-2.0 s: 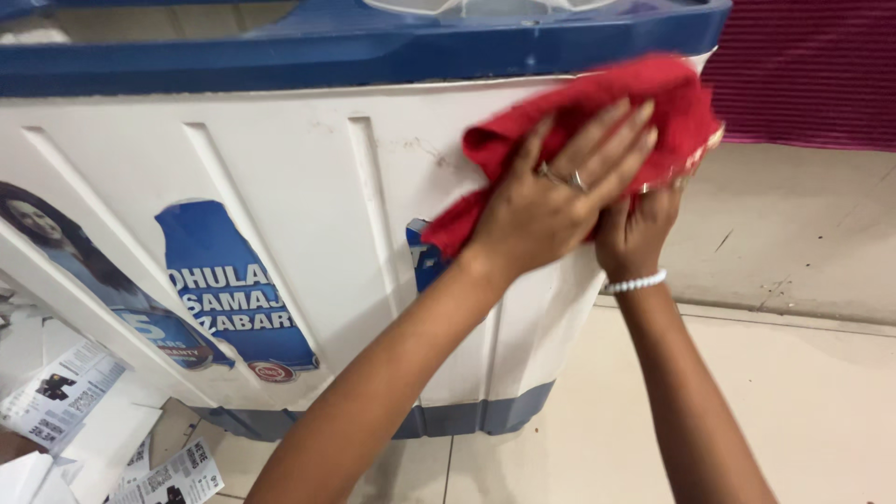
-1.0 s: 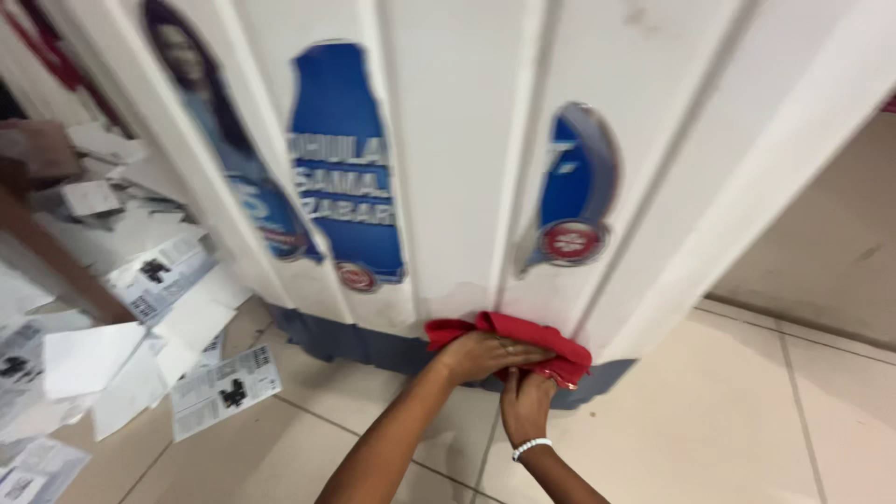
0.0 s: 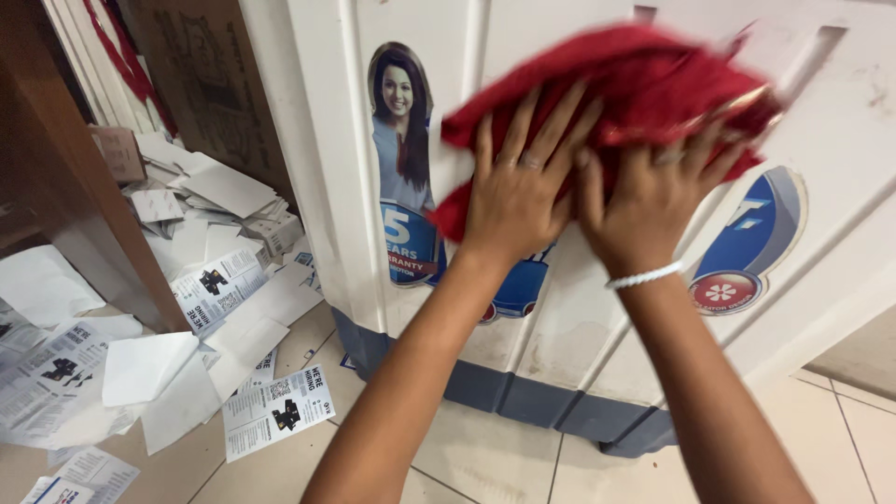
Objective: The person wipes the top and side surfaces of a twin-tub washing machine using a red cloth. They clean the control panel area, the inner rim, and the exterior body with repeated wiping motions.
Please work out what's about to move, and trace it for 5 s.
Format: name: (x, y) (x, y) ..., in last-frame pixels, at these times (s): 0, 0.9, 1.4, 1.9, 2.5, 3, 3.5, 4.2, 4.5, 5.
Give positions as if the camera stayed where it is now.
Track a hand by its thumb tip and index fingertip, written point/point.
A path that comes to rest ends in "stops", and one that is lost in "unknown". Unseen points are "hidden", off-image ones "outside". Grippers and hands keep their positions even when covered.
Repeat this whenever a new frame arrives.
red cloth: (609, 105) (511, 338) (558, 37) outside (314, 130) (395, 337) (418, 278) (452, 302) (466, 373) (515, 279)
left hand: (585, 175)/(593, 103) (489, 365)/(497, 337) (485, 94)/(519, 17) (357, 2)/outside (291, 166)/(269, 128) (394, 357)/(368, 330) (417, 292)/(391, 259) (454, 328)/(438, 290) (458, 388)/(459, 354) (494, 292)/(494, 276)
right hand: (586, 158)/(621, 115) (514, 367)/(524, 346) (543, 116)/(582, 57) (397, 23)/outside (311, 183)/(314, 141) (422, 370)/(406, 343) (439, 318)/(436, 295) (469, 345)/(475, 326) (499, 408)/(490, 387) (526, 315)/(546, 300)

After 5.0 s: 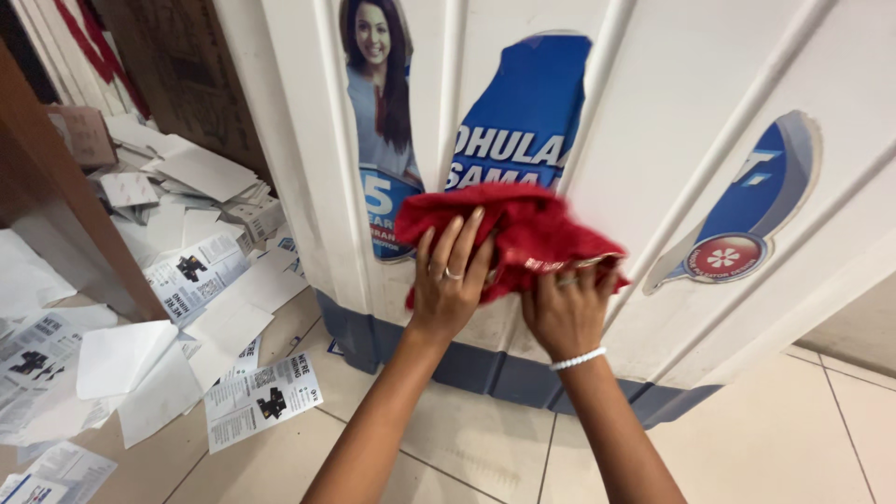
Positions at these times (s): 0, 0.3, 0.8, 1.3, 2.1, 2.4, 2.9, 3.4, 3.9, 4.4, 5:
red cloth: (511, 241) (554, 216) (531, 325) (581, 113) (513, 296) (510, 330) (684, 111) (755, 129) (588, 364) (673, 261) outside
left hand: (490, 255)/(489, 237) (537, 240)/(535, 216) (507, 342)/(520, 325) (536, 123)/(577, 84) (504, 324)/(504, 295) (494, 355)/(496, 328) (666, 150)/(699, 92) (750, 174)/(792, 113) (561, 382)/(587, 357) (644, 288)/(673, 251) outside
right hand: (523, 279)/(543, 262) (577, 245)/(602, 207) (562, 362)/(559, 334) (610, 179)/(645, 128) (525, 334)/(524, 302) (534, 363)/(522, 335) (693, 176)/(724, 110) (756, 194)/(793, 140) (609, 402)/(613, 375) (687, 307)/(707, 266) outside

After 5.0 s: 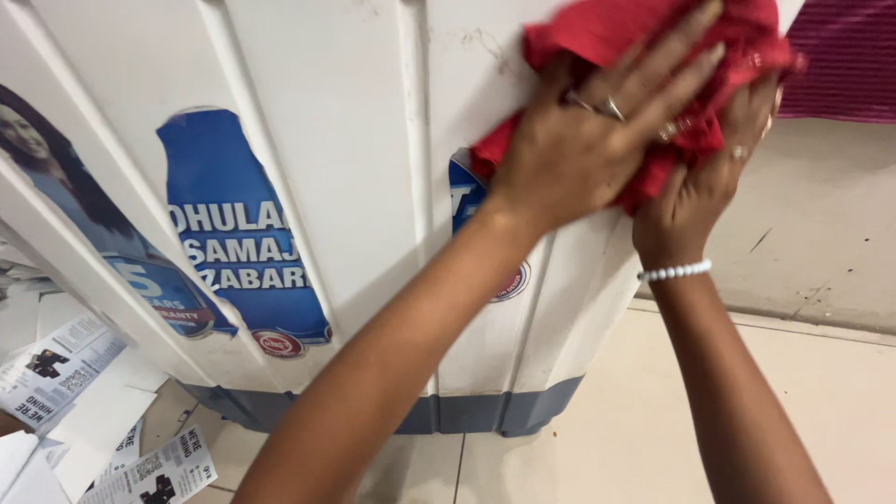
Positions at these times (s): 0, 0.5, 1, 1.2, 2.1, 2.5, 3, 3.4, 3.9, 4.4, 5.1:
red cloth: (647, 81) (633, 304) (542, 387) (499, 395) (226, 365) (164, 372) (233, 397) (331, 419) (453, 400) (637, 305) (532, 417)
left hand: (638, 111)/(703, 47) (632, 326)/(658, 303) (523, 405)/(560, 394) (476, 412)/(513, 402) (230, 416)/(233, 371) (200, 386)/(187, 367) (286, 400)/(280, 389) (375, 435)/(370, 414) (460, 430)/(464, 414) (606, 340)/(627, 315) (496, 424)/(503, 409)
right hand: (682, 143)/(735, 77) (621, 331)/(631, 316) (532, 409)/(541, 395) (487, 414)/(503, 403) (214, 425)/(230, 389) (193, 420)/(156, 393) (243, 427)/(214, 404) (359, 435)/(337, 413) (500, 413)/(490, 393) (664, 327)/(698, 294) (494, 414)/(501, 423)

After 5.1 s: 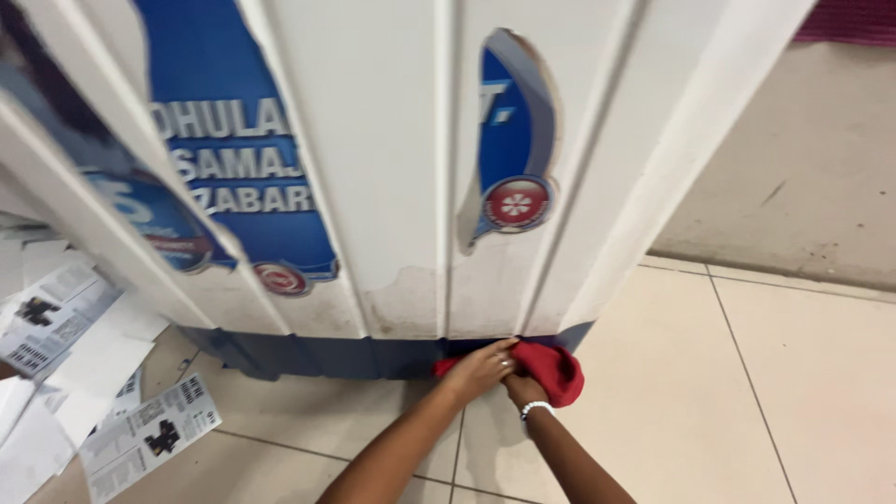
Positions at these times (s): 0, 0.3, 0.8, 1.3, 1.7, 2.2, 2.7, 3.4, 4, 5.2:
red cloth: (532, 370) (445, 371) (271, 335) (179, 320) (215, 367) (327, 383) (464, 378) (519, 298) (602, 98) (677, 205)
left hand: (496, 376)/(503, 362) (399, 369)/(412, 354) (245, 344)/(253, 326) (151, 333)/(134, 306) (236, 361)/(234, 349) (349, 366)/(366, 362) (480, 380)/(484, 382) (509, 332)/(477, 300) (536, 136)/(609, 32) (691, 239)/(726, 195)
right hand: (495, 366)/(501, 375) (410, 371)/(404, 380) (247, 346)/(260, 338) (169, 355)/(160, 330) (231, 385)/(222, 369) (351, 402)/(348, 387) (490, 397)/(488, 390) (512, 322)/(520, 297) (586, 125)/(644, 60) (682, 242)/(652, 247)

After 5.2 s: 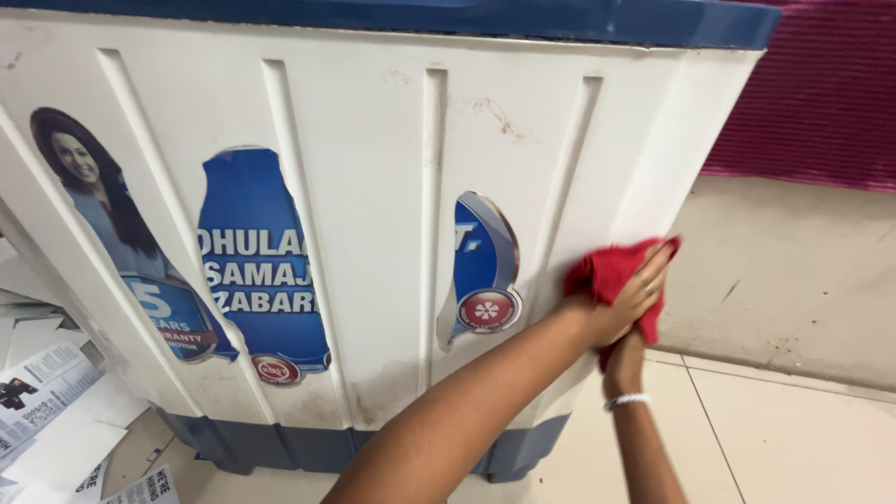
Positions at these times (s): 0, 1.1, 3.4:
red cloth: (623, 284) (452, 84) (232, 22)
left hand: (633, 314)/(657, 279) (384, 124)/(396, 23) unknown
right hand: (633, 314)/(609, 318) (413, 120)/(428, 80) outside

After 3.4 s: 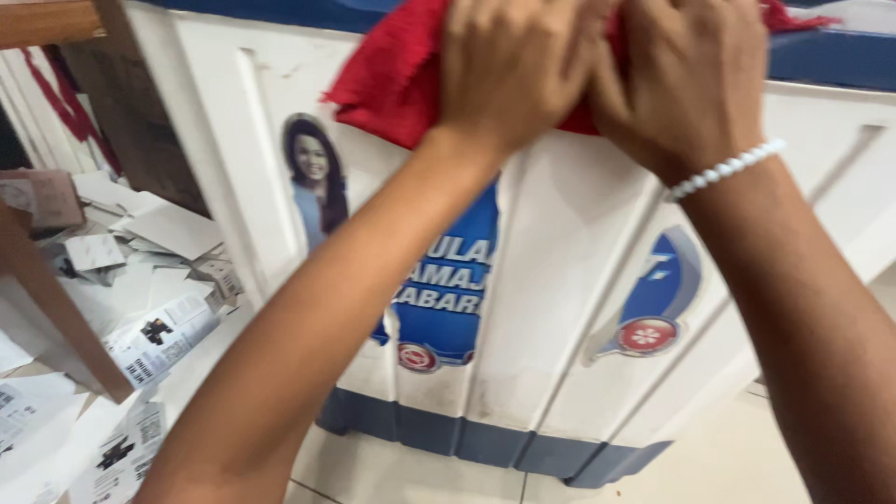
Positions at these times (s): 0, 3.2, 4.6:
red cloth: (525, 63) (292, 29) (894, 167)
right hand: (618, 43)/(629, 26) (334, 34)/outside outside

